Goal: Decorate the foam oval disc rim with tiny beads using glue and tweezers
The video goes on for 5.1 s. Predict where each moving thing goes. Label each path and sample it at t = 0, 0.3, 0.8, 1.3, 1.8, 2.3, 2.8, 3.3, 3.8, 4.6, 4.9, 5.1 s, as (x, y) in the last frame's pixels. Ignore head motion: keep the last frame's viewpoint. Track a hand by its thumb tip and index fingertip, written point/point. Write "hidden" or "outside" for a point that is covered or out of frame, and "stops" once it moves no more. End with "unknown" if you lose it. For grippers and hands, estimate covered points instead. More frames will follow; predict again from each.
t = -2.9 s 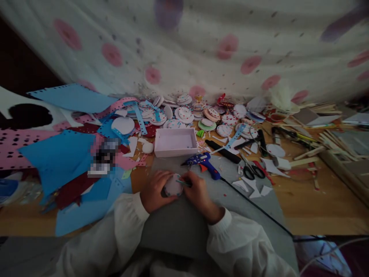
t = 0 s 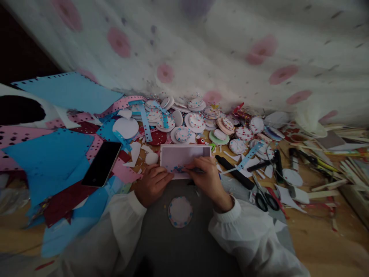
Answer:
teal tweezers: (194, 170) (194, 170) (191, 169) (232, 201) (222, 201) (215, 198) (213, 205) (213, 200) stops
left hand: (168, 178)/(177, 178) (169, 178)/(176, 176) (168, 179)/(176, 177) (171, 172)/(176, 166) (188, 192)/(189, 187) (179, 180)/(181, 180) (183, 186)/(184, 186) stops
right hand: (186, 167)/(188, 171) (187, 167)/(187, 171) (187, 166)/(186, 169) (215, 191)/(221, 196) (208, 194)/(212, 196) (199, 189)/(205, 194) (197, 195)/(202, 201) (200, 193)/(205, 197) stops

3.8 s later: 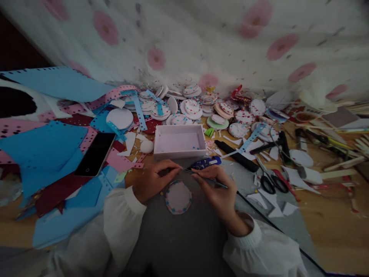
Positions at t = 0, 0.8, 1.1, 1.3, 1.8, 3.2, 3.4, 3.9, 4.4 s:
teal tweezers: (209, 181) (209, 180) (209, 180) (209, 180) (209, 178) (159, 187) (162, 190) stops
blue hot glue gun: (207, 162) (207, 162) (207, 162) (207, 162) (207, 162) (207, 167) (208, 165) (221, 158) (220, 168)
tiny bead: hidden hidden hidden hidden hidden (166, 159) (174, 166) (178, 168) (181, 170)
left hand: (179, 170)/(182, 170) (179, 171)/(182, 171) (179, 171)/(181, 171) (179, 171)/(182, 171) (179, 171)/(182, 171) (171, 168)/(165, 181) (176, 172)/(166, 187) (179, 173)/(168, 188) (181, 176)/(170, 189)
right hand: (194, 175)/(201, 179) (195, 175)/(201, 179) (195, 175)/(201, 178) (195, 176)/(200, 180) (195, 174)/(201, 177) (211, 182)/(212, 174) (210, 178)/(222, 171) (215, 172)/(224, 166) (217, 178)/(222, 169)

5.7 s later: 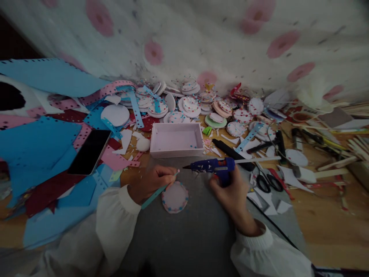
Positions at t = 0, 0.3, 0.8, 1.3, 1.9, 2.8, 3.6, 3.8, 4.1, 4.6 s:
teal tweezers: (157, 193) (154, 190) (178, 196) (230, 177) (223, 175) (203, 174) (202, 175) (204, 173) (202, 175) (201, 174)
left hand: (177, 178)/(164, 189) (175, 170)/(162, 185) (181, 166)/(173, 180) (177, 156)/(179, 164) (171, 181)/(164, 189) (168, 179)/(164, 185) stops
right hand: (214, 176)/(220, 170) (212, 171)/(223, 167) (187, 196)/(180, 192) (218, 170)/(219, 173) (210, 170)/(213, 173) (196, 173)/(199, 175) stops

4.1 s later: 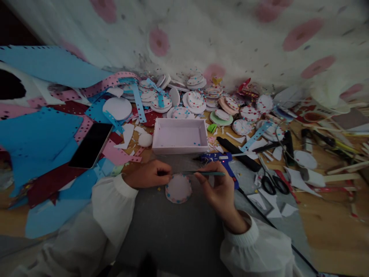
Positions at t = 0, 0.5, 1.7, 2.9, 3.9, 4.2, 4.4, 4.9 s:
foam disc with beaded rim: (178, 189) (178, 189) (178, 189) (170, 187) stops
teal tweezers: (205, 174) (204, 173) (203, 175) (198, 182) (205, 182) stops
left hand: (169, 178)/(164, 184) (169, 178)/(165, 184) (173, 176)/(170, 182) (174, 173)/(162, 177) (175, 174)/(163, 179) stops
right hand: (197, 173)/(201, 174) (196, 172)/(200, 173) (194, 175)/(198, 176) (191, 181)/(195, 182) (192, 179)/(198, 181) stops

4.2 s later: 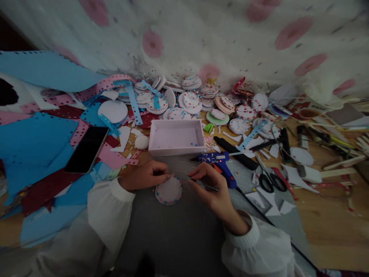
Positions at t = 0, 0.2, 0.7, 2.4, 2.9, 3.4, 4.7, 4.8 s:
foam disc with beaded rim: (169, 189) (169, 190) (169, 190) (177, 179) (177, 179) hidden (181, 190) (179, 194)
teal tweezers: (202, 184) (203, 184) (203, 184) (224, 177) (221, 182) (224, 180) (201, 182) (208, 181)
left hand: (173, 176)/(160, 181) (174, 176)/(160, 181) (175, 176)/(158, 180) (157, 174)/(160, 180) unknown
right hand: (189, 180)/(195, 183) (189, 180)/(195, 183) (190, 180)/(196, 183) (212, 169)/(219, 174) (204, 174)/(210, 176) (209, 173)/(214, 176) (202, 180)/(188, 174) (204, 177)/(193, 172)

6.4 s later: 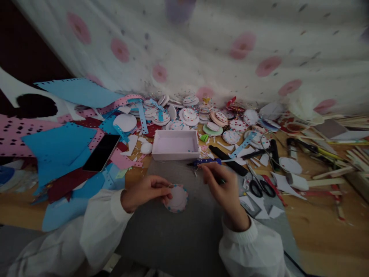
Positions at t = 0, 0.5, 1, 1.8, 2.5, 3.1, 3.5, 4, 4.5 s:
foam disc with beaded rim: (176, 199) (176, 200) (177, 201) (173, 192) stops
teal tweezers: (213, 175) (188, 192) (188, 191) (187, 189) (186, 187) (230, 183) (223, 166) (201, 148) (198, 153)
left hand: (175, 191)/(174, 189) (172, 193)/(172, 188) (171, 196)/(174, 191) (183, 201)/(180, 176) (180, 200)/(179, 173) (172, 190)/(168, 156) (166, 168)/(168, 156) (164, 168)/(168, 159) (164, 168)/(168, 159)
right hand: (202, 169)/(197, 170) (184, 188)/(188, 194) (183, 187)/(186, 193) (183, 185)/(176, 176) (186, 186)/(179, 183) (237, 169)/(233, 160) (239, 151)/(226, 165) (191, 150)/(192, 149) (195, 152)/(190, 154)

